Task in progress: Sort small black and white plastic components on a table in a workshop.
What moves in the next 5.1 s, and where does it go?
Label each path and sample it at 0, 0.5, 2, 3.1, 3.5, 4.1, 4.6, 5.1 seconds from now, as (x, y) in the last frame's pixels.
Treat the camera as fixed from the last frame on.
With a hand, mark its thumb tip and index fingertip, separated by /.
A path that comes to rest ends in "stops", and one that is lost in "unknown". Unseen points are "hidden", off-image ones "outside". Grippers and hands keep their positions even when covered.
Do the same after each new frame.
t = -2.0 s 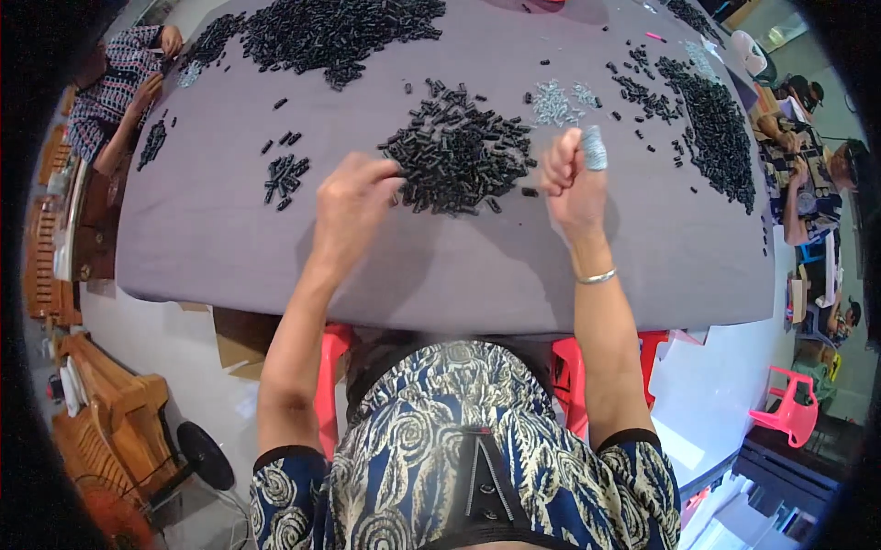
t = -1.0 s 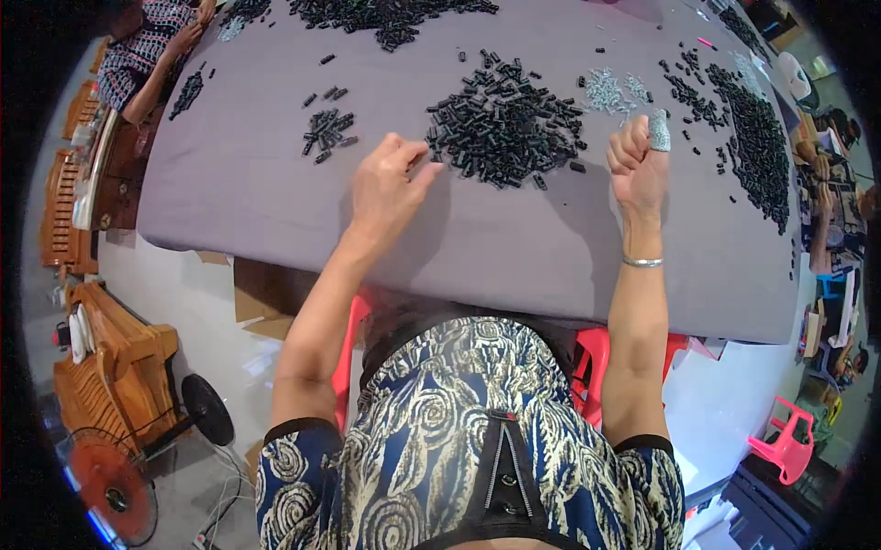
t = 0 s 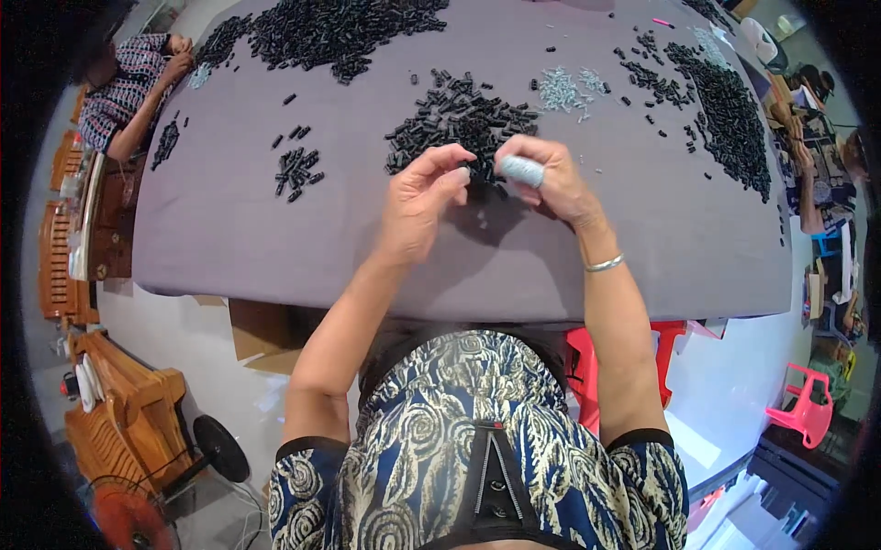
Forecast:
small black plastic cylinder: (469, 165) (492, 156) (489, 152) (493, 162) stops
left hand: (463, 175)/(467, 158) (480, 156)/(486, 149) (481, 160)/(489, 150) (488, 169)/(493, 156) stops
right hand: (501, 161)/(499, 168) (497, 164)/(495, 166) (573, 154)/(585, 154) (502, 152)/(509, 153) (504, 155)/(506, 157) (617, 123)/(611, 120) (572, 103)/(579, 99) (598, 132)/(594, 127)

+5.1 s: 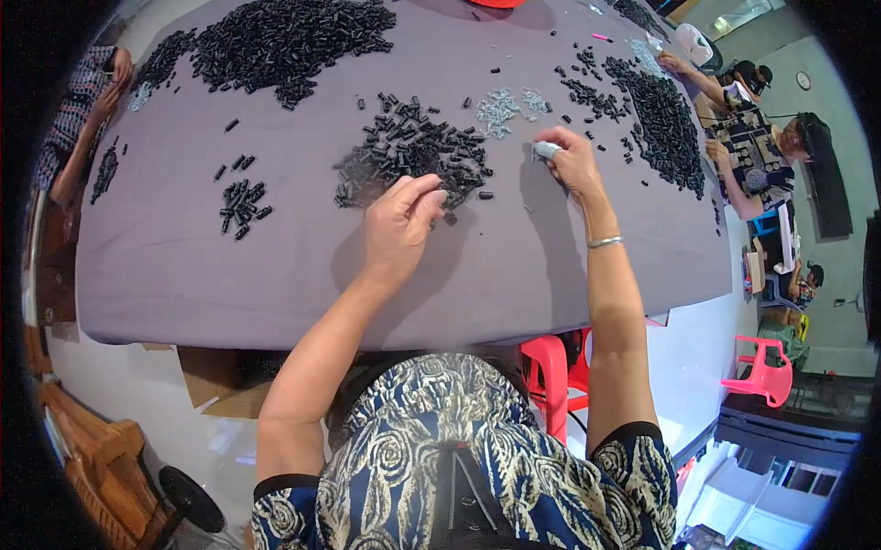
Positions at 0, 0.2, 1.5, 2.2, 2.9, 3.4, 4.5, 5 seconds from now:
tiny white plastic pin: hidden hidden (523, 160) (462, 185) (461, 187) hidden hidden hidden
right hand: (540, 151)/(535, 146) (521, 138)/(518, 131) (531, 164)/(530, 154) (471, 182)/(469, 176) (467, 185)/(462, 179) (458, 183)/(456, 186) (465, 180)/(457, 178) (469, 183)/(467, 183)

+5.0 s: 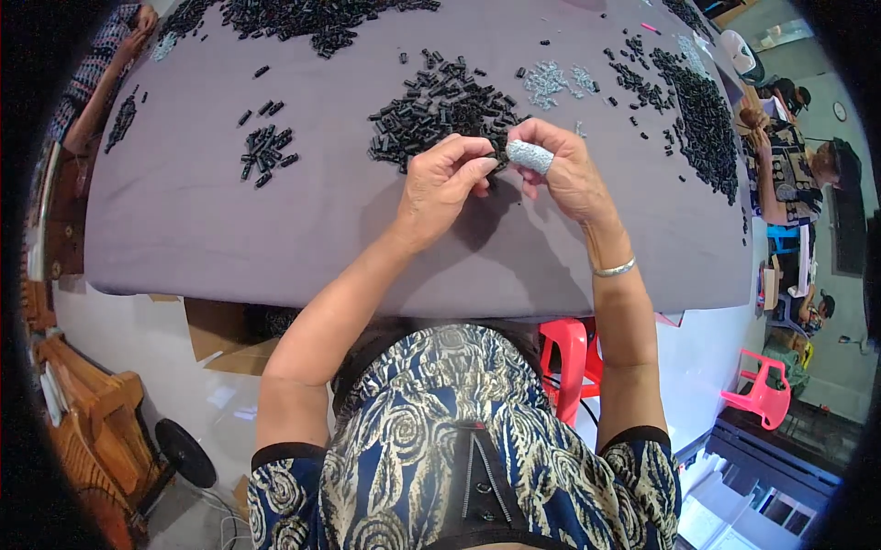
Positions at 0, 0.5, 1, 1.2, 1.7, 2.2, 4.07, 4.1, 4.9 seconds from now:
small black plastic cylinder: (498, 155) (496, 155) (494, 160) (492, 161) (495, 175) (499, 163) (494, 160) stops
left hand: (490, 163)/(494, 155) (490, 162)/(499, 156) (489, 170)/(500, 160) (487, 168)/(499, 164) (490, 175)/(502, 176) (491, 163)/(502, 162) (490, 163)/(502, 162) (489, 162)/(501, 161) (486, 159)/(489, 148)
right hand: (512, 149)/(509, 149) (503, 151)/(508, 158) (498, 160)/(516, 155) (498, 163)/(514, 155) (509, 174)/(511, 163) (505, 162)/(514, 160) (506, 165)/(508, 161) (505, 164)/(505, 161) (533, 128)/(519, 165)

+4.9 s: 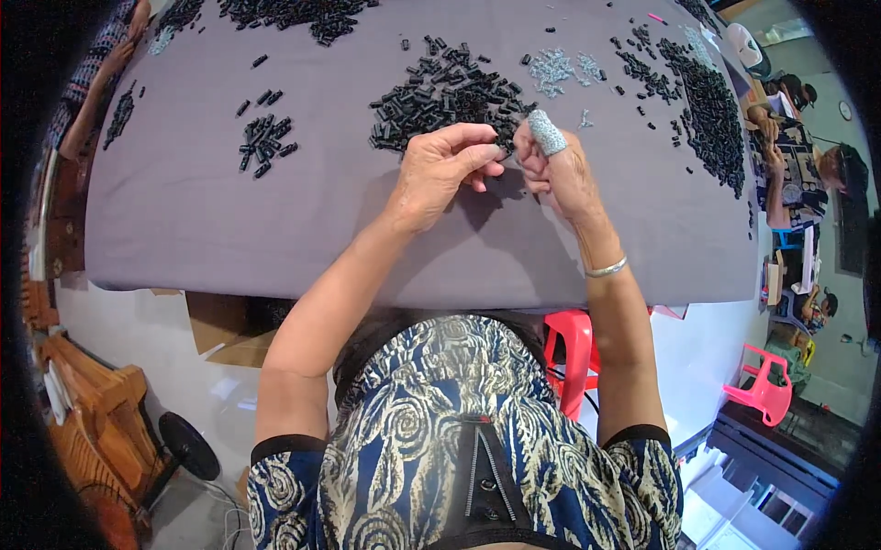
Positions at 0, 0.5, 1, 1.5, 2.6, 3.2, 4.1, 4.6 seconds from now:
small black plastic cylinder: (500, 143) (503, 143) (494, 140) (468, 122) (440, 107) (509, 147) (497, 144) (507, 151)
left hand: (492, 147)/(494, 136) (496, 154)/(501, 139) (490, 153)/(493, 136) (460, 131)/(464, 117) (438, 116)/(438, 99) (502, 158)/(506, 130) (490, 150)/(494, 141) (500, 157)/(506, 155)
right hand: (540, 116)/(525, 153) (521, 126)/(513, 164) (502, 128)/(509, 161) (512, 114)/(493, 170) (570, 129)/(575, 129) (546, 152)/(546, 145) (498, 164)/(496, 150) (573, 171)/(578, 167)

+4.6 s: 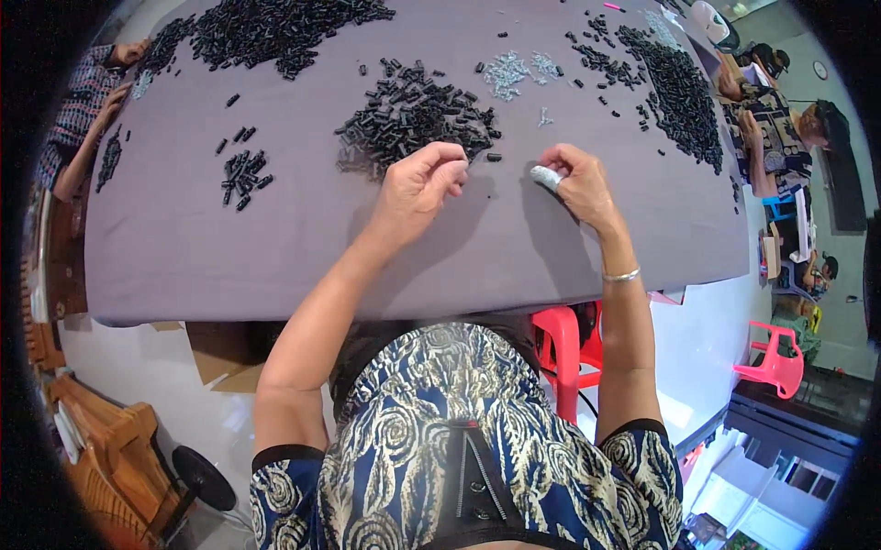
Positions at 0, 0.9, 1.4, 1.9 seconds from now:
small black plastic cylinder: (467, 159) (467, 165) (466, 168) (432, 134)
left hand: (460, 165)/(467, 163) (463, 173)/(468, 164) (460, 175)/(467, 163) (432, 144)/(434, 132)
right hand: (541, 169)/(546, 166) (483, 157)/(480, 154) (478, 155)/(479, 157) (546, 134)/(540, 127)

